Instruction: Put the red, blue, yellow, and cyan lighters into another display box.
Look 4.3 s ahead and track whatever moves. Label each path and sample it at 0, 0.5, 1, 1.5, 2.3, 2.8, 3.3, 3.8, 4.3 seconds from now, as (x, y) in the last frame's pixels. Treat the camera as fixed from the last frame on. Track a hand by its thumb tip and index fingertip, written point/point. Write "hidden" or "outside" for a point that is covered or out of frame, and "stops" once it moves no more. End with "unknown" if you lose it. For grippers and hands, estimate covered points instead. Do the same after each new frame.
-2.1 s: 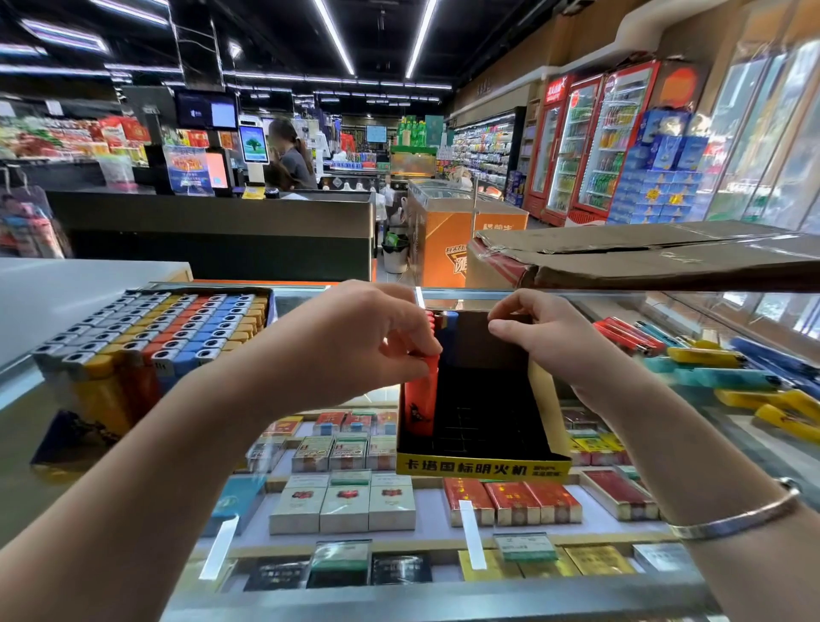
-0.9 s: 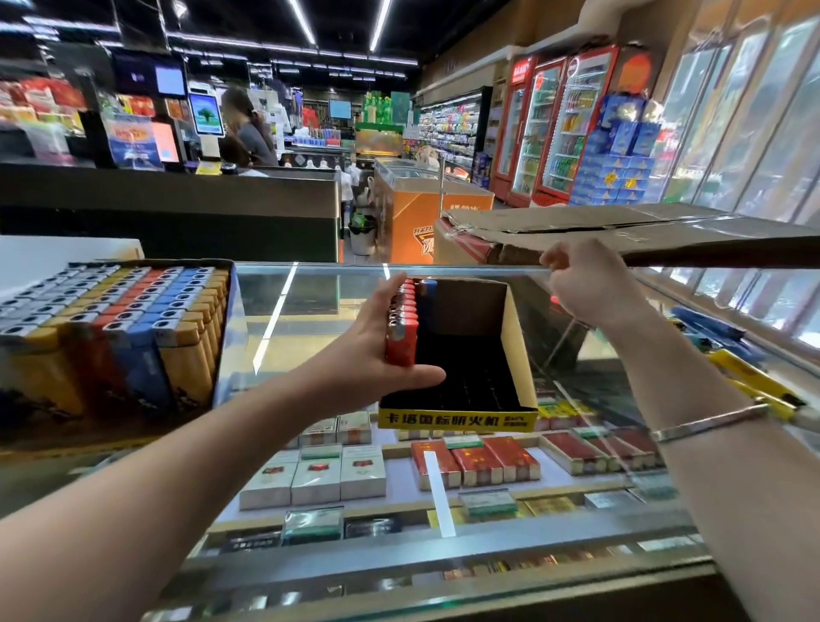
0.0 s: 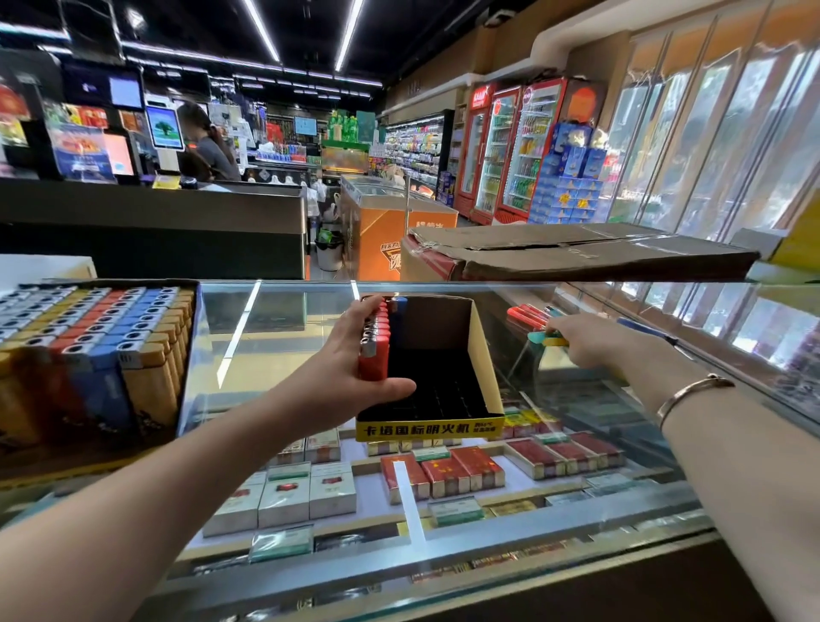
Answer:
cyan lighter: hidden hidden (501, 351) (414, 294) (403, 287) (413, 325) (410, 330) (404, 329) (413, 326)
cyan lighter: (538, 337) (530, 336) (483, 302) (466, 271) (472, 275) (484, 274) (483, 271) (482, 264) (472, 277)
yellow lighter: (556, 341) (540, 330) (493, 293) (481, 250) (499, 254) (514, 255) (516, 254) (518, 254) (508, 253)
left hand: (417, 391)/(398, 288) (418, 389)/(397, 288) (407, 394)/(385, 310) (389, 424)/(384, 299) (401, 273)/(396, 258) (411, 302)/(420, 291) (412, 295)/(419, 294) (418, 306)/(423, 302) (421, 327)/(437, 297)
right hand: (562, 350)/(546, 334) (538, 344)/(533, 337) (469, 329)/(475, 313) (432, 270)/(434, 261) (441, 267)/(446, 266) (458, 267)/(462, 267) (454, 255)/(456, 264) (465, 248)/(458, 260) (454, 259)/(463, 238)

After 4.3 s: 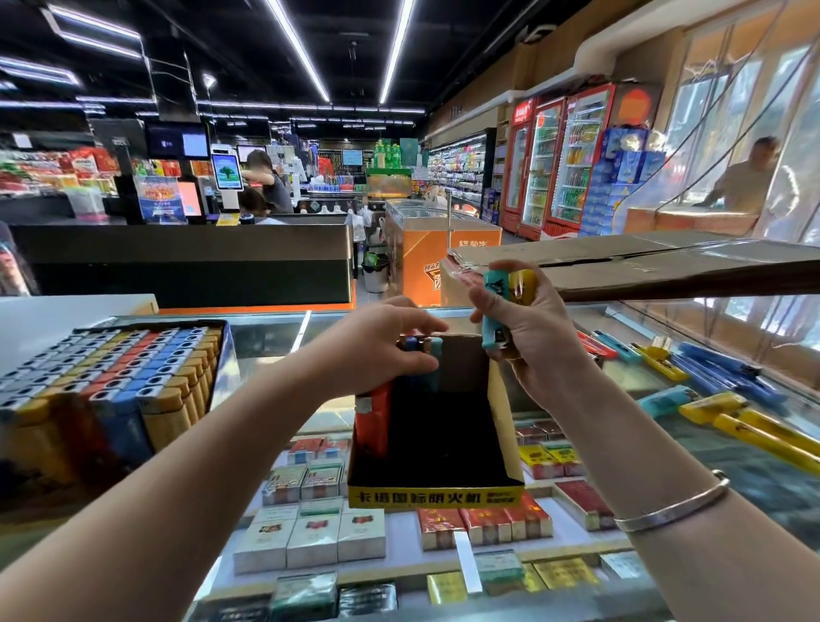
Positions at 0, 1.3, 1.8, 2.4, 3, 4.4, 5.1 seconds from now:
cyan lighter: (495, 308) (456, 358) (455, 362) (450, 370) (431, 373) stops
yellow lighter: (521, 287) (507, 327) (498, 322) (497, 321) (496, 322) (442, 333) (455, 364)
left hand: (442, 363)/(459, 330) (458, 332)/(478, 323) (451, 329)/(476, 331) (452, 340)/(471, 338) (436, 344)/(456, 339) (428, 321)/(444, 298) (463, 344)/(471, 328)
right hand: (473, 290)/(485, 266) (471, 309)/(470, 322) (465, 311)/(465, 322) (466, 311)/(467, 325) (463, 313)/(464, 324) (484, 284)/(481, 300) (477, 301)/(474, 317)

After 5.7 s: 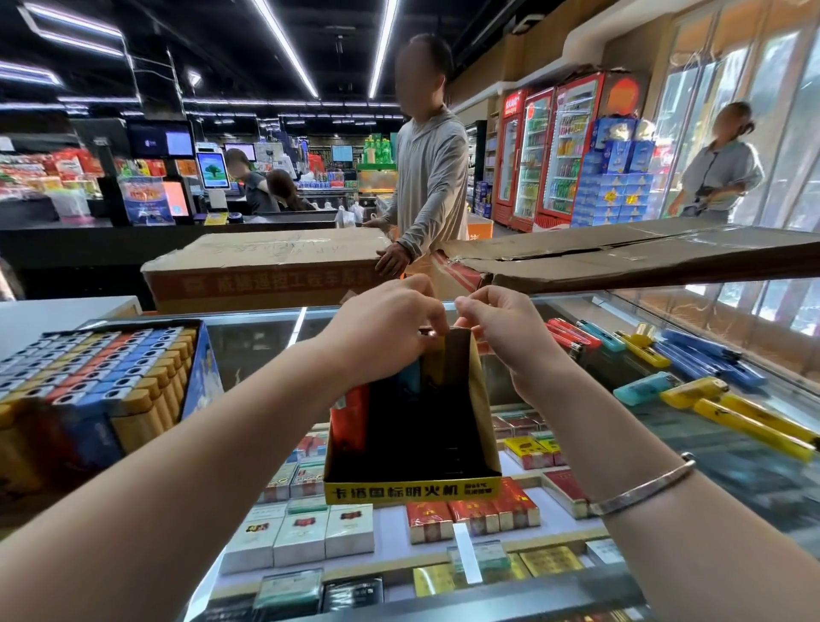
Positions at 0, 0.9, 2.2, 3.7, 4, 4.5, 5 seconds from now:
cyan lighter: (600, 335) (600, 335) hidden (390, 361) (386, 368) (385, 362) (409, 366)
red lighter: hidden hidden hidden (437, 290) (423, 292) (506, 272) (497, 275)
left hand: (446, 342)/(452, 334) (383, 357)/(412, 343) (383, 355)/(415, 347) (406, 344)/(409, 330) (407, 355)/(407, 319) (407, 341)/(403, 328) (422, 340)/(433, 320)
right hand: (455, 295)/(452, 312) (550, 340)/(556, 326) (568, 343)/(579, 314) (402, 325)/(405, 317) (383, 321)/(389, 309) (472, 273)/(478, 281) (462, 275)/(468, 287)

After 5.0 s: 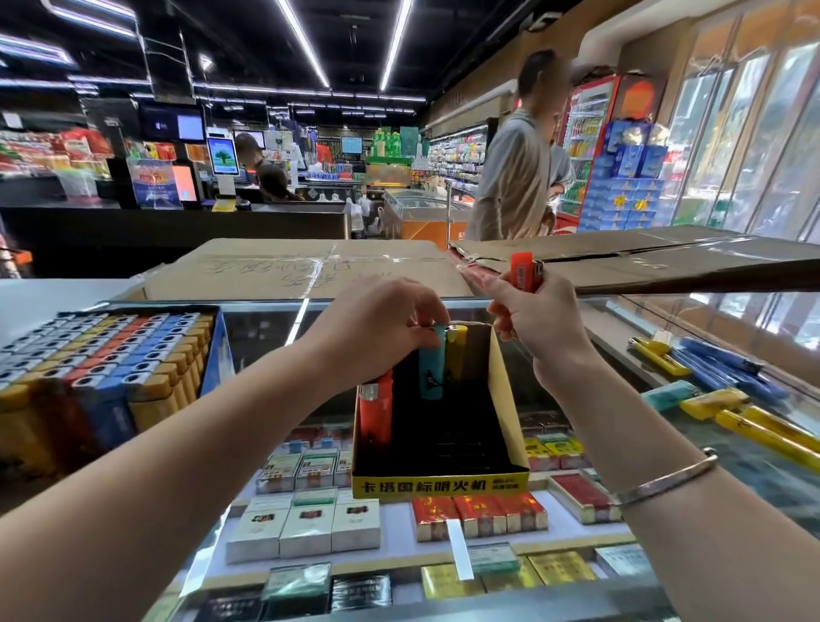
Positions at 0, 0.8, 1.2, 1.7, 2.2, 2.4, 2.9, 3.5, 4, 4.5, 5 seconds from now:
red lighter: (521, 274) (518, 273) (518, 272) (470, 286) (428, 291) (428, 306) (410, 299) (390, 320) (392, 381) (363, 418) (369, 431)
red lighter: hidden hidden hidden (489, 282) (490, 279) (489, 282) (502, 291) (506, 298) (509, 305) stops
left hand: (443, 337)/(455, 317) (443, 337)/(447, 322) (438, 344)/(445, 335) (446, 342)/(451, 331) (421, 295)/(415, 287) (421, 311)/(424, 289) (419, 305)/(423, 259) (399, 302)/(405, 281) (384, 354)/(397, 331) (363, 399)/(401, 378) (399, 399)/(361, 388)
right hand: (485, 272)/(490, 285) (482, 269)/(486, 289) (480, 267)/(486, 287) (430, 302)/(454, 288) (434, 296)/(448, 294) (445, 302)/(448, 301) (476, 247)/(472, 282) (480, 254)/(477, 287) stops

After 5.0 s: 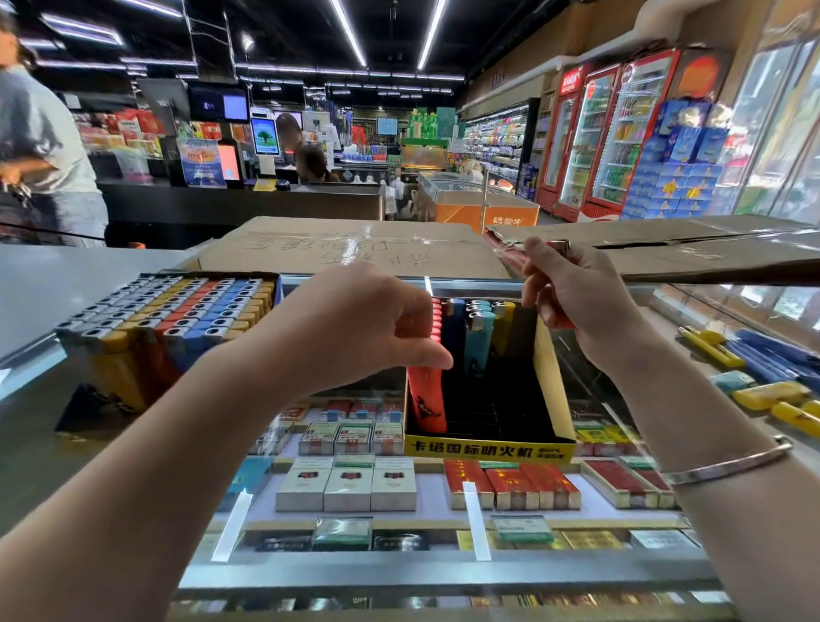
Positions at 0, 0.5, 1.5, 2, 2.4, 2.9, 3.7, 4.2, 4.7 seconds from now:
black and yellow display box: (487, 383) (487, 383) (487, 383) (487, 383) (486, 384) (486, 385) (481, 383) (490, 383) (541, 375)
red lighter: (555, 285) (554, 286) (512, 299) (476, 331) (429, 392) (427, 393) (417, 395) (427, 383) (491, 371)
left hand: (456, 364)/(417, 353) (462, 376)/(427, 352) (520, 271)/(511, 264) (453, 306)/(469, 284) (448, 360)/(483, 352) (452, 372)/(476, 357) (431, 374)/(446, 358) (478, 434)/(465, 310) (529, 405)/(512, 308)
right hand: (530, 232)/(524, 270) (526, 236)/(524, 269) (514, 332)/(471, 278) (521, 276)/(514, 251) (493, 295)/(484, 301) (491, 295)/(482, 302) (494, 295)/(486, 302) (497, 292)/(487, 303) (629, 292)/(617, 291)

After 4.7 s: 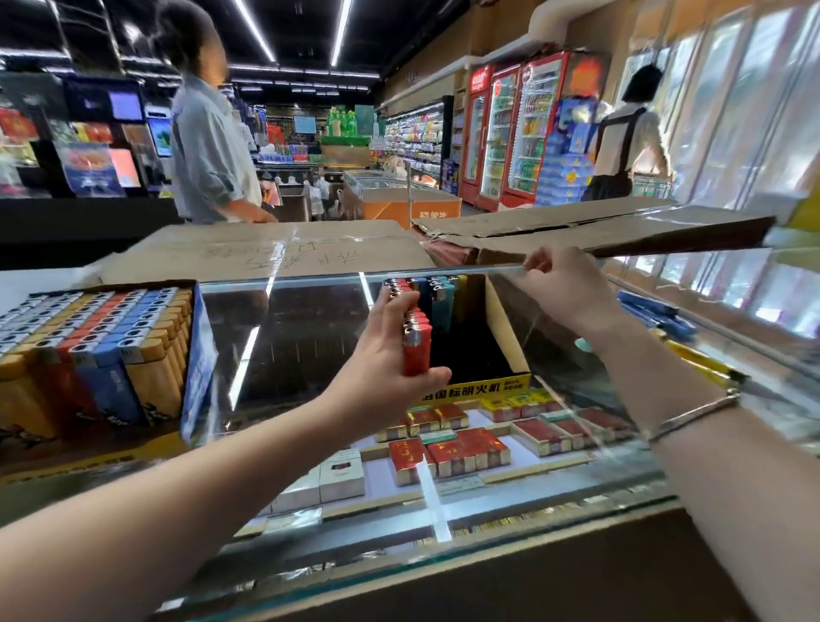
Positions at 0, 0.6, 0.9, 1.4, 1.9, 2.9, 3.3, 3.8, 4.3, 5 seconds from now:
black and yellow display box: (456, 344) (455, 346) (454, 347) (454, 344) (454, 342) (442, 352) stops
red lighter: (416, 349) (414, 349) (414, 349) (415, 349) (415, 349) (424, 375) (400, 367) (391, 362) (388, 364) (384, 369)
yellow lighter: (634, 338) (634, 338) (634, 338) (620, 342) (558, 344) (447, 254) (443, 262) (439, 262) (439, 263) (468, 241)
bunch of yellow lighters: (702, 362) hidden hidden hidden (579, 343) (485, 294) (481, 299) (479, 301) (477, 301) (499, 288)
left hand: (452, 374)/(429, 290) (444, 377)/(421, 289) (443, 378)/(422, 291) (445, 379)/(420, 292) (445, 375)/(434, 309) (424, 388)/(440, 347) (423, 353)/(433, 330) (399, 343)/(400, 332) (407, 356)/(406, 340) (456, 254)/(463, 234)
right hand: (528, 267)/(518, 267) (645, 353)/(638, 349) (679, 348)/(690, 322) (642, 348)/(624, 326) (575, 372)/(556, 352) (447, 256)/(455, 230) (440, 264)/(449, 238) (439, 261)/(448, 236) (437, 263)/(447, 239) (469, 232)/(461, 246)

